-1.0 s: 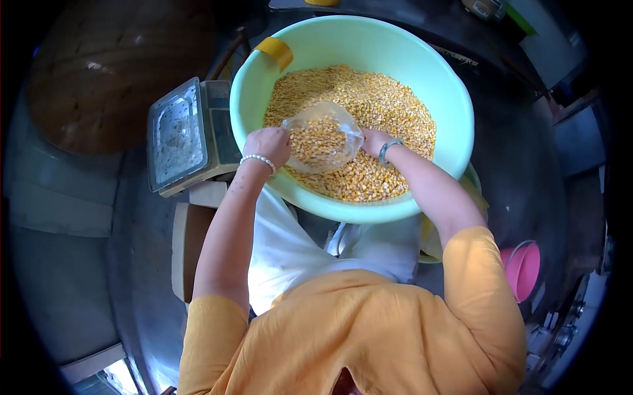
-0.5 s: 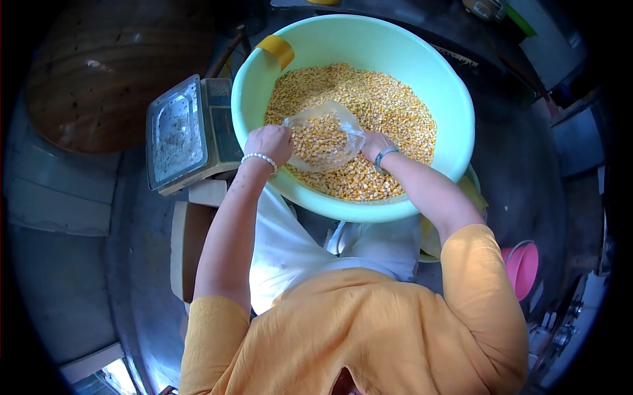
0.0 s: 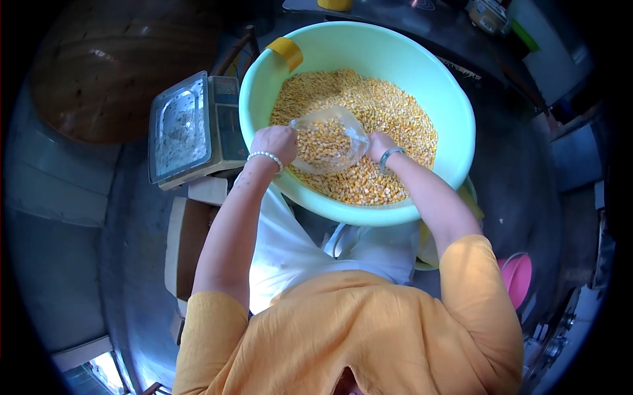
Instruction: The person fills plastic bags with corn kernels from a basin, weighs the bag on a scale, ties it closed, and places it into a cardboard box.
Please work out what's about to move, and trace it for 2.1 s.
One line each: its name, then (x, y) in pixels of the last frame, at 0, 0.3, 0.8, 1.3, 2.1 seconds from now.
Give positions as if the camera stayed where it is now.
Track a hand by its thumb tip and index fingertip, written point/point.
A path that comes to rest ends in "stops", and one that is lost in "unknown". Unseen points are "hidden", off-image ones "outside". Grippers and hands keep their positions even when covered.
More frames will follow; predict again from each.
clear plastic bag of corn kernels: (327, 141) (326, 141) (314, 147) (316, 139) (327, 135)
right hand: (367, 146)/(367, 148) (365, 133)/(371, 141) (313, 125)/(319, 128) (333, 112)/(322, 107) (375, 135)/(375, 132)

